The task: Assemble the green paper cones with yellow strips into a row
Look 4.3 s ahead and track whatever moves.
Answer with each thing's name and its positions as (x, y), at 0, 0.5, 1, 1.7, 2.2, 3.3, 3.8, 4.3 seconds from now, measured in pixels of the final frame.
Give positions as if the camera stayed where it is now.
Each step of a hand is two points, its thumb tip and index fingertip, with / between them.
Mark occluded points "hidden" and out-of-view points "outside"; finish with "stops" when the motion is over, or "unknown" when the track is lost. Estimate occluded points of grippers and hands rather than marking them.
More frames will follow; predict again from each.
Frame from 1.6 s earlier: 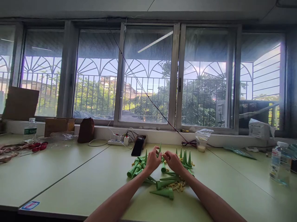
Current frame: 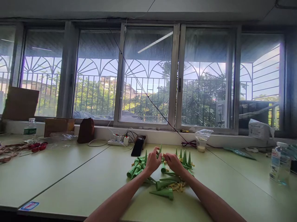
green paper cone: (161, 152) (160, 151) (161, 152) (161, 152) (160, 153) (163, 164) (163, 165) (164, 167)
left hand: (161, 153)/(161, 150) (160, 153)/(160, 150) (161, 153)/(161, 150) (161, 154)/(161, 150) (161, 154)/(160, 149) (165, 167)/(165, 165) stops
right hand: (164, 155)/(166, 162) (164, 157)/(166, 162) (164, 156)/(167, 163) (165, 154)/(168, 163) (167, 151)/(167, 161) (170, 152)/(169, 154) (171, 155)/(169, 153) (172, 154)/(169, 152)

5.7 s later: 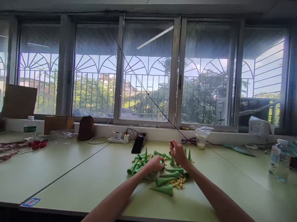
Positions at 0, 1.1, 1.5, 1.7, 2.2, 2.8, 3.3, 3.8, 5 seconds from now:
green paper cone: (162, 162) (162, 162) (162, 162) (162, 162) (163, 157) (162, 155) stops
yellow paper strip: hidden hidden hidden (179, 174) (171, 153) (170, 156) (168, 155) stops
left hand: (164, 164)/(164, 165) (165, 166)/(166, 162) (165, 166)/(166, 162) (165, 166)/(166, 162) (164, 165)/(166, 157) (165, 161)/(165, 153) stops
right hand: (171, 145)/(169, 146) (184, 176)/(183, 175) (183, 177)/(184, 175) (181, 173)/(182, 174) (173, 152)/(173, 153) (172, 157)/(173, 157) (172, 158)/(172, 158) (171, 157)/(170, 157) (169, 157)/(170, 160)

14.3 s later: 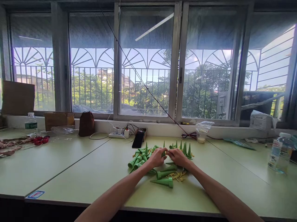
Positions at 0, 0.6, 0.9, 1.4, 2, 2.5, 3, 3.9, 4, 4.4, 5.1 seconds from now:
green paper cone: (164, 149) (164, 149) (165, 149) (165, 152) (170, 151) stops
green paper cone: (171, 168) (171, 168) (171, 168) (171, 168) (171, 168) (172, 167) (167, 156) (166, 159) (166, 159) (166, 157) (167, 160)
left hand: (165, 158)/(168, 153) (166, 156)/(168, 151) (167, 156)/(169, 149) (165, 158)/(168, 153) (167, 155)/(168, 156) (168, 169)/(168, 168) (167, 157)/(166, 160) (170, 157)/(170, 157) (171, 158)/(170, 158) (169, 157)/(169, 156) (168, 172)/(166, 169)
right hand: (167, 153)/(169, 158) (168, 150)/(171, 157) (170, 145)/(170, 147) (170, 148)/(172, 153) (171, 149)/(174, 154) (171, 149)/(174, 155) (170, 147)/(173, 153) (168, 148)/(171, 153) (168, 148)/(172, 154) stops

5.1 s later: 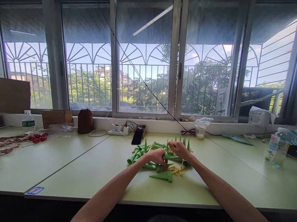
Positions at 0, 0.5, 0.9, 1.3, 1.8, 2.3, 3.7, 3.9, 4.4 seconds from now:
green paper cone: (166, 156) (163, 149) (162, 148) (161, 146) (159, 144) (156, 142) (158, 143) stops
green paper cone: (161, 167) (161, 162) stops
green paper cone: (163, 176) (163, 176) (163, 176) (162, 178) (167, 157) (183, 161) hidden hidden hidden
yellow paper strip: hidden hidden hidden hidden hidden hidden (164, 170) (163, 165) (163, 150)
left hand: (167, 167)/(165, 165) (165, 155)/(163, 157) (162, 155)/(160, 154) (161, 150)/(161, 150) (162, 147)/(160, 145) (159, 147)/(158, 143) (162, 146)/(160, 139) stops
right hand: (168, 143)/(172, 151) (169, 142)/(171, 147) (162, 154)/(166, 157) (160, 184)/(158, 176) (163, 162)/(162, 162) (171, 150)/(172, 151) (164, 170)/(164, 170) (165, 165)/(164, 166) (164, 152)/(161, 153)

